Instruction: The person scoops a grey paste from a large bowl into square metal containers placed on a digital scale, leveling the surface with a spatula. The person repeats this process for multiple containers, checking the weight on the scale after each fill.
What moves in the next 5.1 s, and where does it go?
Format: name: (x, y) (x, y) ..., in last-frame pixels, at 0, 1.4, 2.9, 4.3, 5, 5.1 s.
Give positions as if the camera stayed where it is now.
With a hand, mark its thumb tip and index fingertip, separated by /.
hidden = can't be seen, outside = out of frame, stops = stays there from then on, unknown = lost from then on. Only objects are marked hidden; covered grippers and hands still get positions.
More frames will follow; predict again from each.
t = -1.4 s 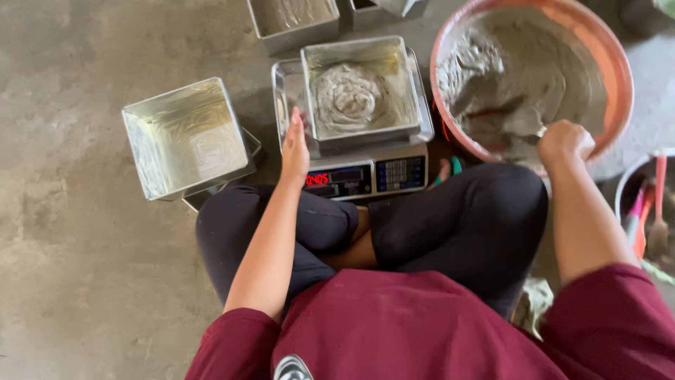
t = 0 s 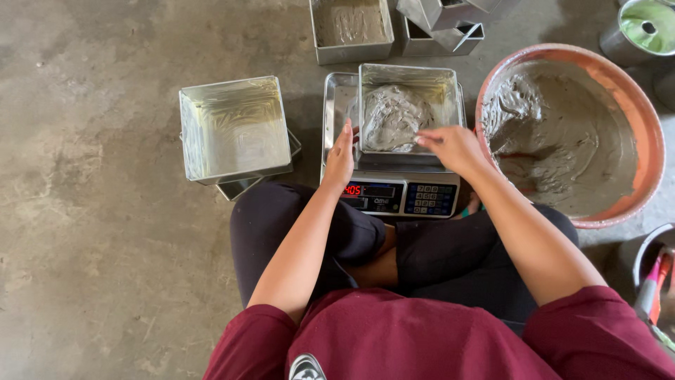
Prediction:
white paste-covered spatula: (401, 138) (441, 146) (434, 107) (396, 95) (389, 94) (389, 91)
right hand: (419, 141)/(419, 133) (465, 148)/(466, 149) (448, 115)/(451, 109) (422, 106)/(421, 100) (406, 102)/(405, 96) (406, 98)/(405, 93)

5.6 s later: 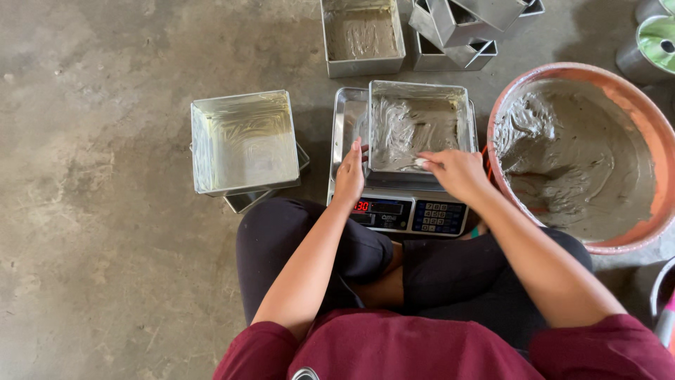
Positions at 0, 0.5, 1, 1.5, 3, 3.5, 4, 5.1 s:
white paste-covered spatula: (412, 163) (405, 130) (428, 159) (423, 129) (460, 146) (453, 164) (447, 120) (456, 154)
right hand: (425, 164)/(422, 155) (424, 141)/(419, 129) (449, 160)/(442, 151) (445, 139)/(441, 131) (483, 151)/(478, 144) (481, 167)/(479, 160) (461, 125)/(463, 122) (467, 143)/(483, 137)

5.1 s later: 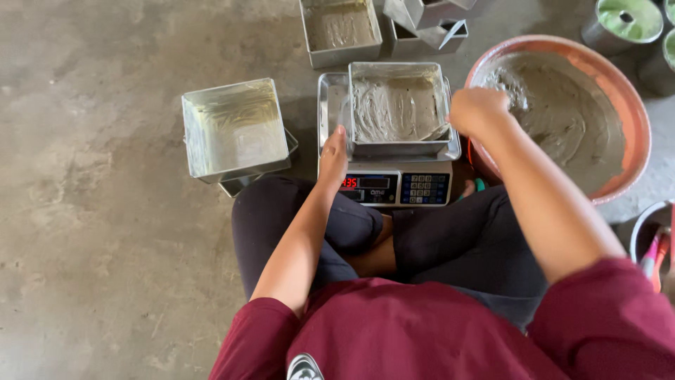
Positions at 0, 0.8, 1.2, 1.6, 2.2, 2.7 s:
square metal pan with grey paste: (398, 107) (398, 107) (398, 107) (398, 107) (393, 107) (344, 33)
white paste-covered spatula: (439, 131) (442, 98) (427, 93) (420, 69) (406, 93) outside
left hand: (340, 127)/(341, 125) (342, 115)/(338, 101) (338, 122)/(336, 113) (335, 124)/(334, 117) (351, 120)/(342, 119) (306, 70)/(301, 76)
right hand: (447, 119)/(462, 113) (458, 123)/(466, 114) (446, 122)/(448, 113) (442, 111)/(443, 97) (425, 117)/(424, 121) (436, 38)/(435, 39)

